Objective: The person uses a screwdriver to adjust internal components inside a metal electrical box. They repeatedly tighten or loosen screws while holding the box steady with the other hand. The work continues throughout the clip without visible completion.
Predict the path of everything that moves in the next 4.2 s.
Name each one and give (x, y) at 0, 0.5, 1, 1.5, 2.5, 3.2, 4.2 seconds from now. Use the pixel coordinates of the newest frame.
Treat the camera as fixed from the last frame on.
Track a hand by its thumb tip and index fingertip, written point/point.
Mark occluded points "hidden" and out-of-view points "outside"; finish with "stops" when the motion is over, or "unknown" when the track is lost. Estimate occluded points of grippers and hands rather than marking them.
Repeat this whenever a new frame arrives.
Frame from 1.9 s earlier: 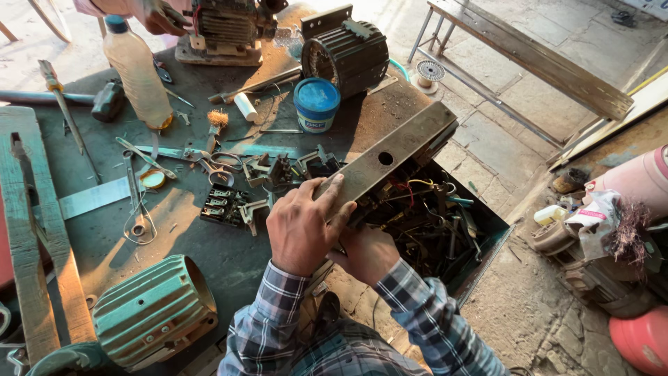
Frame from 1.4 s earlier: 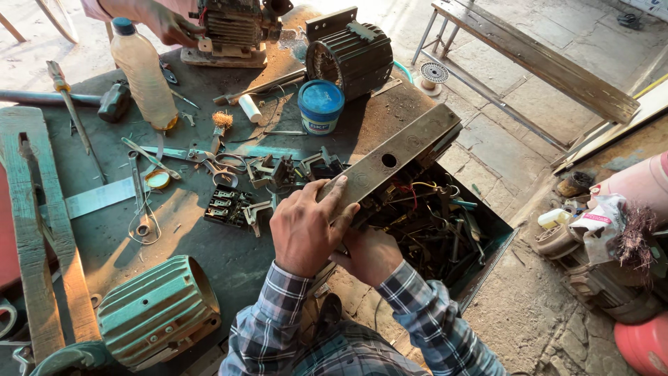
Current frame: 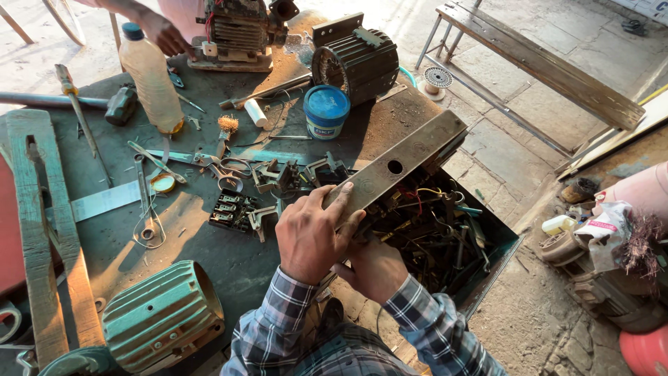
metal electrical box: (394, 181) (393, 180) (394, 181) (394, 181) (406, 173) stops
left hand: (361, 212)/(347, 182) (360, 211)/(345, 184) (362, 213)/(345, 184) (363, 212)/(348, 181) (379, 209)/(360, 180) (382, 203)/(365, 172) (389, 197)/(370, 168)
right hand: (335, 265)/(343, 249) (335, 264)/(342, 246) (335, 266)/(341, 251) (336, 267)/(342, 247) (346, 258)/(351, 226) (354, 254)/(364, 221) (365, 243)/(367, 210)

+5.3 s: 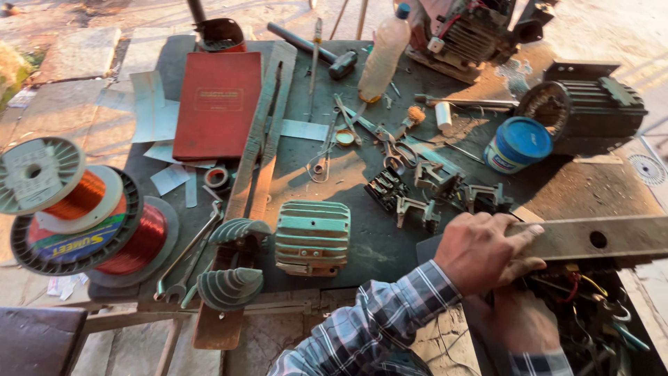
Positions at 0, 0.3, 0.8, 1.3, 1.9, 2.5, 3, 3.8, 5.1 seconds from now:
left hand: (542, 268)/(537, 228) (539, 267)/(534, 225) (539, 265)/(532, 226) (538, 262)/(532, 222) (536, 258)/(530, 220) (538, 257)/(532, 220) (533, 255)/(528, 220) (534, 258)/(529, 219) (528, 260)/(520, 222)
right hand: (466, 294)/(487, 274) (461, 293)/(489, 272) (461, 290)/(489, 278) (461, 290)/(489, 277) (461, 286)/(487, 274) (460, 287)/(483, 271) (458, 284)/(479, 264) (461, 287)/(483, 275) (452, 287)/(467, 289)

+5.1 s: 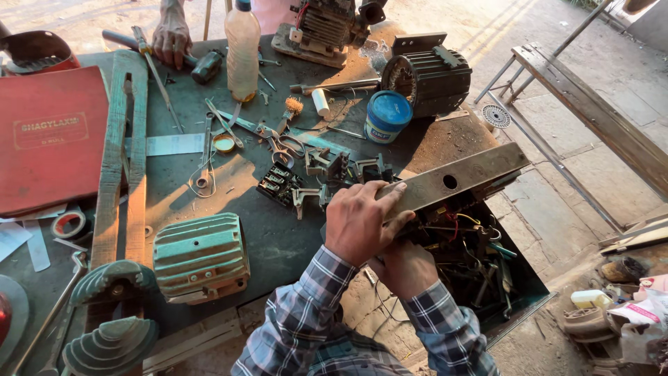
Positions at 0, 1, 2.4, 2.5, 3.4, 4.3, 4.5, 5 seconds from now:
right hand: (366, 259)/(379, 255) (364, 255)/(379, 248) (379, 245)/(400, 216) (379, 246)/(393, 219) (361, 259)/(372, 248) (380, 245)/(393, 222) (383, 245)/(397, 219) (378, 250)/(381, 240)

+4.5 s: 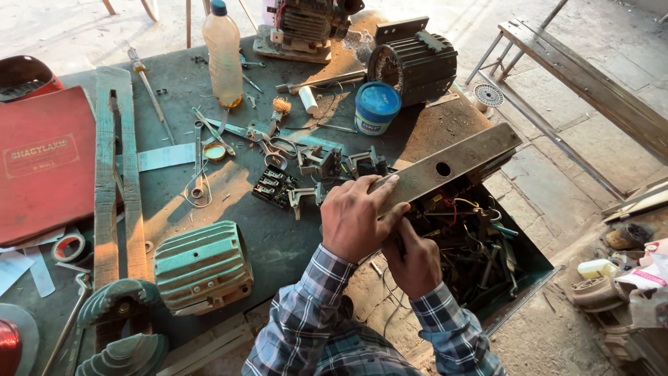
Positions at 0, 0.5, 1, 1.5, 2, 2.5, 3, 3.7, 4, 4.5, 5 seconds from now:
right hand: (383, 237)/(395, 210) (379, 243)/(382, 232) (370, 271)/(382, 231) (370, 266)/(385, 229) (369, 266)/(384, 224) (369, 266)/(385, 225) (369, 268)/(385, 228) (368, 260)/(380, 234) (372, 267)/(384, 236) (380, 246)/(379, 238) (381, 243)/(375, 242)

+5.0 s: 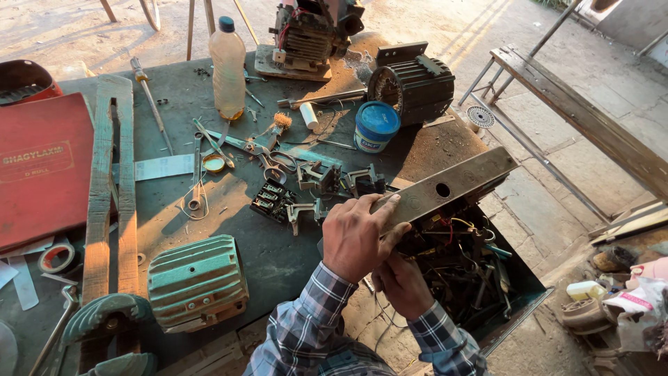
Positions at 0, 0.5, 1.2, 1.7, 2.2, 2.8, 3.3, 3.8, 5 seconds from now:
left hand: (409, 227)/(396, 192) (410, 227)/(397, 194) (410, 227)/(397, 194) (410, 228)/(397, 194) (410, 227)/(396, 192) (410, 224)/(395, 190) (408, 225)/(394, 191) (410, 228)/(397, 194) (402, 213)/(388, 185)
right hand: (378, 261)/(371, 260) (374, 257)/(368, 267) (379, 256)/(371, 265) (371, 269)/(376, 257) (365, 280)/(380, 260) (366, 267)/(381, 256) (365, 268)/(379, 258) (366, 280)/(377, 253) (357, 261)/(374, 232)

